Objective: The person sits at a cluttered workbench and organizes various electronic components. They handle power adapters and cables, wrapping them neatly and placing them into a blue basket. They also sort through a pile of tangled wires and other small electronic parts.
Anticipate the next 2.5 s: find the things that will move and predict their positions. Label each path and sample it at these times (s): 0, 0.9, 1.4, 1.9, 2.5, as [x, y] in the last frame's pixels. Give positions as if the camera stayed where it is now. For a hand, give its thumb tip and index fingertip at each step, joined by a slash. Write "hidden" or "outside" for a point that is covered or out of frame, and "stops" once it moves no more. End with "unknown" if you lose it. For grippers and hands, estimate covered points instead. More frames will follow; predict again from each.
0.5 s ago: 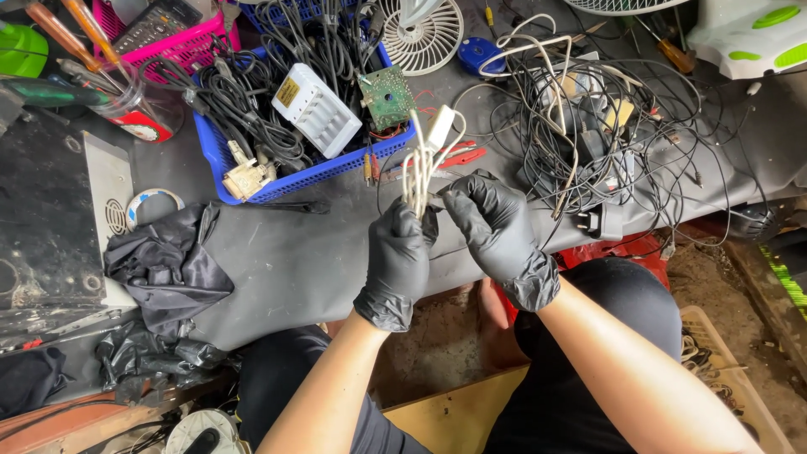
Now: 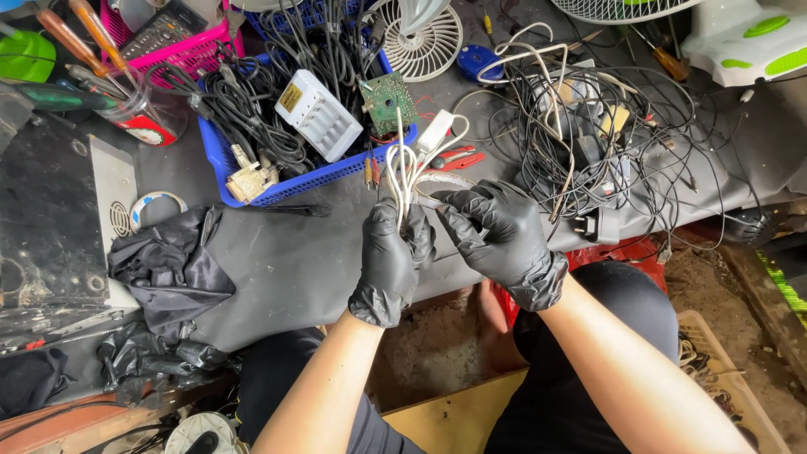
white cable bundle with inline switch: [407, 174] [458, 202] [478, 251] [456, 250] [443, 248]
thin roll of clear tape: [441, 189] [432, 183] [414, 222] [428, 230] [427, 198]
left hand: [406, 198]/[420, 229] [432, 226]/[408, 264] [435, 256]/[405, 292] [440, 263]/[430, 285] [438, 280]/[431, 262]
right hand: [442, 203]/[441, 202] [450, 224]/[448, 221] [466, 226]/[463, 205] [449, 266]/[435, 237] [434, 218]/[439, 224]

